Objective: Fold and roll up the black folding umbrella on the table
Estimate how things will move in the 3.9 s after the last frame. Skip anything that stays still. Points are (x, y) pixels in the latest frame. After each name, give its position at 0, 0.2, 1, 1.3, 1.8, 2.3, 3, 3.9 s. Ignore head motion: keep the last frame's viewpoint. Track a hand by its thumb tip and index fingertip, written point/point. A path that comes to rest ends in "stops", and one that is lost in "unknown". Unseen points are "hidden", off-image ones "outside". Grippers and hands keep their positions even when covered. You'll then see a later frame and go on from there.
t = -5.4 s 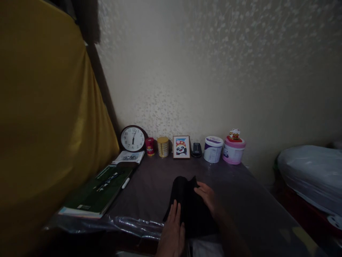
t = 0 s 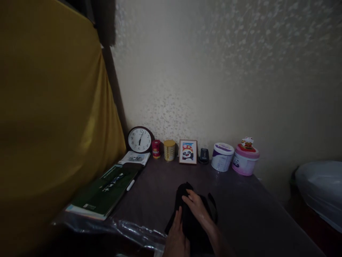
left hand: (186, 237)/(184, 213) (185, 237)/(183, 212) (187, 246)/(190, 226) (186, 244)/(186, 223) (185, 243)/(185, 222) (185, 246)/(187, 222) (184, 246)/(188, 223) (176, 246)/(182, 222)
right hand: (184, 196)/(184, 190) (179, 197)/(179, 191) (177, 206)/(171, 205) (182, 206)/(176, 203) (184, 186)/(180, 184) (185, 185)/(181, 184) (183, 183)/(180, 185) (189, 192)/(189, 187)

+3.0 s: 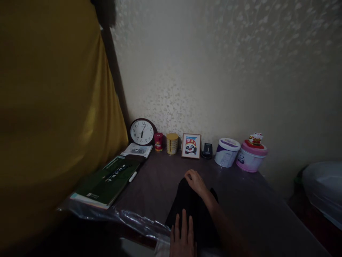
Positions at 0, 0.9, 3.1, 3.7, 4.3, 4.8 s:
left hand: (186, 239)/(190, 217) (177, 238)/(185, 216) (182, 240)/(179, 217) (183, 245)/(180, 218) (184, 247)/(181, 219) (182, 248)/(171, 217)
right hand: (186, 177)/(183, 179) (192, 186)/(192, 181) (205, 236)/(202, 232) (201, 201)/(190, 190) (183, 190)/(178, 191) (177, 194)/(172, 194)

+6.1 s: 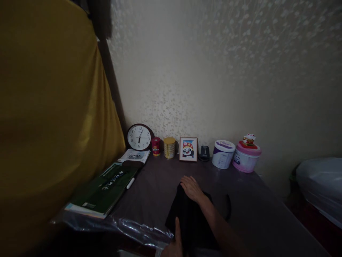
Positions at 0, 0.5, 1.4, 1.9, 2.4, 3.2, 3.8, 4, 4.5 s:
left hand: (181, 253)/(175, 220) (182, 253)/(176, 224) (184, 252)/(173, 221) (184, 253)/(174, 220) (181, 253)/(172, 228) (183, 253)/(178, 218) (181, 250)/(171, 221) (181, 250)/(171, 222) (181, 251)/(177, 232)
right hand: (182, 183)/(178, 181) (177, 225)/(169, 227) (215, 214)/(211, 214) (195, 198)/(195, 190) unknown

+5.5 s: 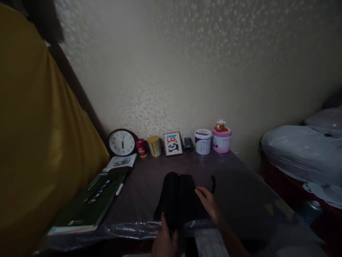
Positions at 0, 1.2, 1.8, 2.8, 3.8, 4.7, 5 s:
black folding umbrella: (179, 201) (175, 202) (174, 204) (173, 200) (176, 201) (173, 201) (171, 199)
right hand: (196, 189)/(195, 188) (160, 184)/(162, 178) (159, 187)/(160, 180) (165, 176)/(163, 172) (197, 191)/(195, 189) (185, 190)/(182, 185) (182, 186)/(177, 182)

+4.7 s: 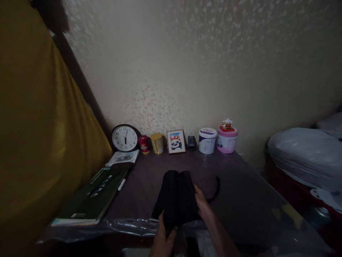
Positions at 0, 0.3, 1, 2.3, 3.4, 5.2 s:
black folding umbrella: (176, 200) (174, 198) (174, 200) (173, 201) (171, 201) (183, 202)
left hand: (174, 224)/(164, 210) (175, 223)/(165, 210) (172, 228)/(161, 216) (173, 227)/(164, 210) (174, 231)/(162, 212) unknown
right hand: (188, 189)/(185, 184) (185, 186)/(180, 181) (167, 183)/(163, 179) (165, 193)/(161, 187) (165, 182)/(162, 177) (175, 188)/(179, 174)

